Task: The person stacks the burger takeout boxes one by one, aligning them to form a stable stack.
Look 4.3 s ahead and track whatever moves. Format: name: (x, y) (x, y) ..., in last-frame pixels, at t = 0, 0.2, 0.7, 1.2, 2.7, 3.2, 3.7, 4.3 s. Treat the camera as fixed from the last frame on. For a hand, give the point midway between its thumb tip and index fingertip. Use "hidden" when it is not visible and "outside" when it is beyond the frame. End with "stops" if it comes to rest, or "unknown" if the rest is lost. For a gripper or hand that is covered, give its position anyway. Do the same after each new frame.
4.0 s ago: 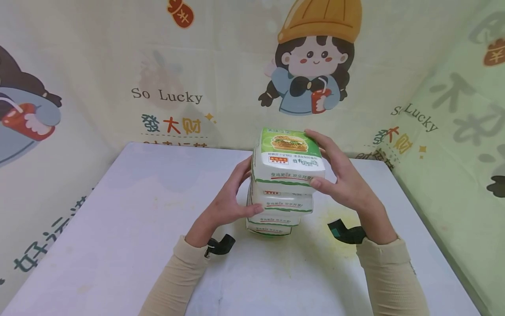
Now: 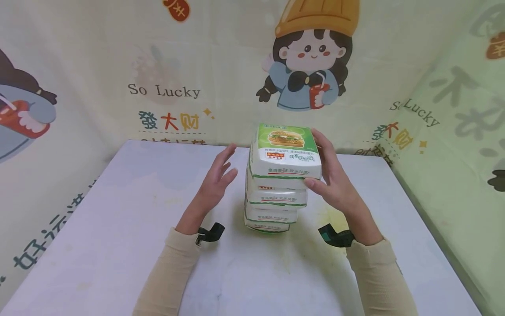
left hand: (235, 157) (236, 154) (254, 154) (269, 156) (260, 152) (259, 156) (251, 162) (241, 164)

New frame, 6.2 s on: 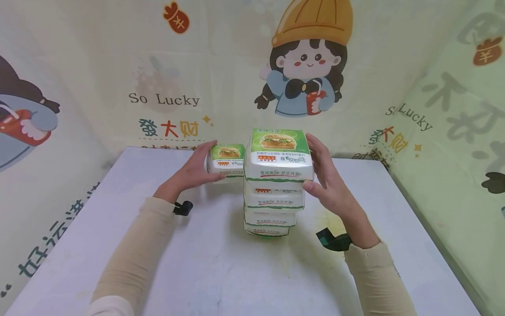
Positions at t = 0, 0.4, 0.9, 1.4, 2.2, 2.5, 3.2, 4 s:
green and white burger box: (228, 160) (223, 147) (220, 125) (226, 111) (250, 99) (266, 110) (285, 124) (287, 125)
left hand: (219, 158) (213, 146) (206, 122) (208, 106) (231, 93) (247, 102) (267, 116) (269, 115)

